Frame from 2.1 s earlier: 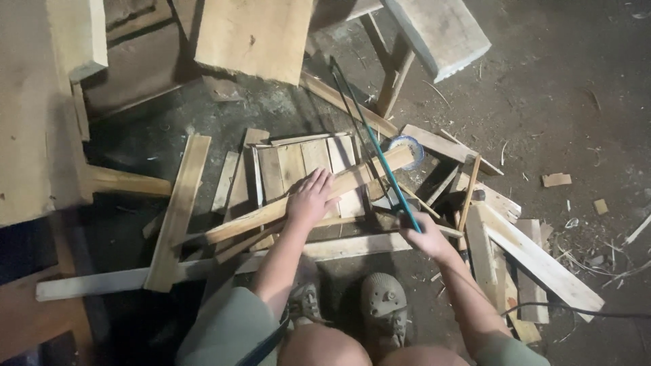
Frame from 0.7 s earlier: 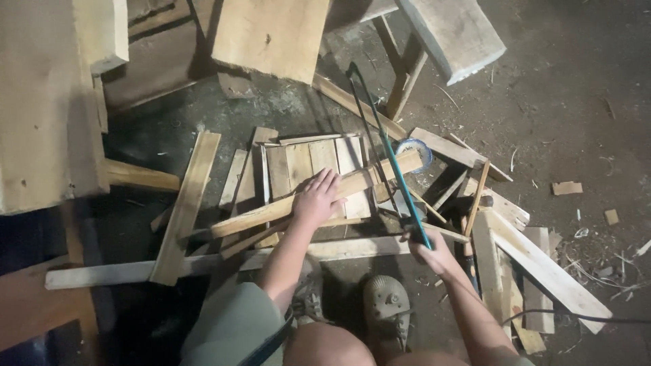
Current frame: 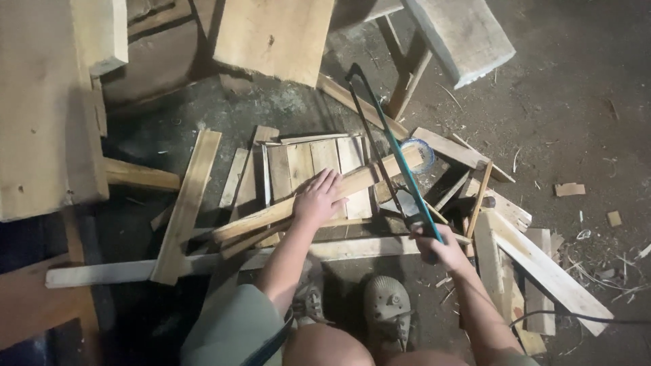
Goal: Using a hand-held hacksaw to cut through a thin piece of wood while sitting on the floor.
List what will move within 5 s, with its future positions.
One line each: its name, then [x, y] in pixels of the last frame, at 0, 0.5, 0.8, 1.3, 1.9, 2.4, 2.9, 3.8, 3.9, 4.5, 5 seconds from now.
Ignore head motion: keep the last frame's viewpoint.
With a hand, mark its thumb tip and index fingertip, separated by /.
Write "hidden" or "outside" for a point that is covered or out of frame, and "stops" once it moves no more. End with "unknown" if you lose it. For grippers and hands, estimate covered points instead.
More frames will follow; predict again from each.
teal hacksaw: [400, 159] [413, 210] [393, 165] [405, 185] [417, 200] [408, 171] [390, 163] [402, 184] [407, 204] [407, 190] [394, 177]
right hand: [419, 242]/[414, 241] [430, 292]/[425, 290] [408, 246]/[407, 247] [424, 266]/[423, 269] [432, 286]/[431, 287] [421, 256]/[418, 257] [407, 245]/[407, 246] [422, 269]/[416, 271] [428, 289]/[419, 287] [416, 277]/[415, 280] [420, 255]/[420, 255]

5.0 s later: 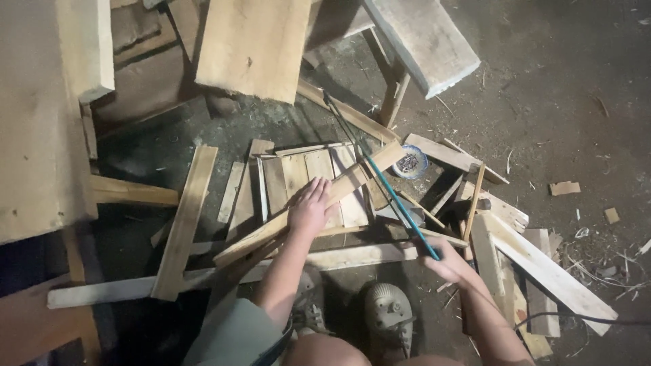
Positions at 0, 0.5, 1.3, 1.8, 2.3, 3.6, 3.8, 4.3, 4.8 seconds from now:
teal hacksaw: [384, 183] [400, 204] [393, 200] [403, 210] [391, 177] [377, 179] [392, 209] [386, 178] [384, 164]
right hand: [414, 258]/[414, 259] [432, 285]/[418, 279] [416, 283]/[405, 275] [424, 295]/[413, 290] [412, 262]/[407, 264] [399, 258]/[399, 255] [412, 299]/[407, 294] [400, 261]/[401, 262] [412, 246]/[404, 241]

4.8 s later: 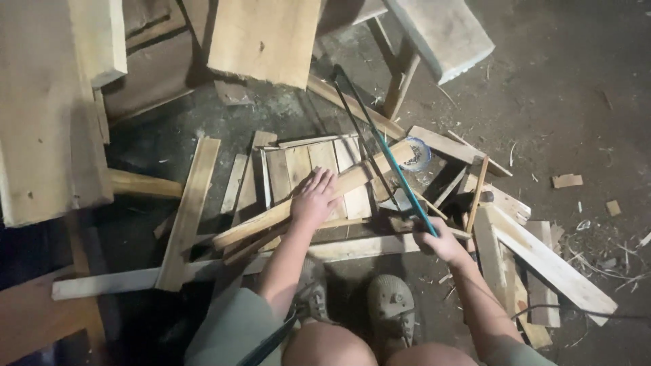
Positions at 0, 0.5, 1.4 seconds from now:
teal hacksaw: [390, 156] [407, 203] [440, 217]
left hand: [343, 197]/[336, 172] [342, 196]/[336, 172] [340, 209]/[330, 175]
right hand: [417, 237]/[409, 232] [432, 282]/[424, 282] [448, 313]/[441, 307]

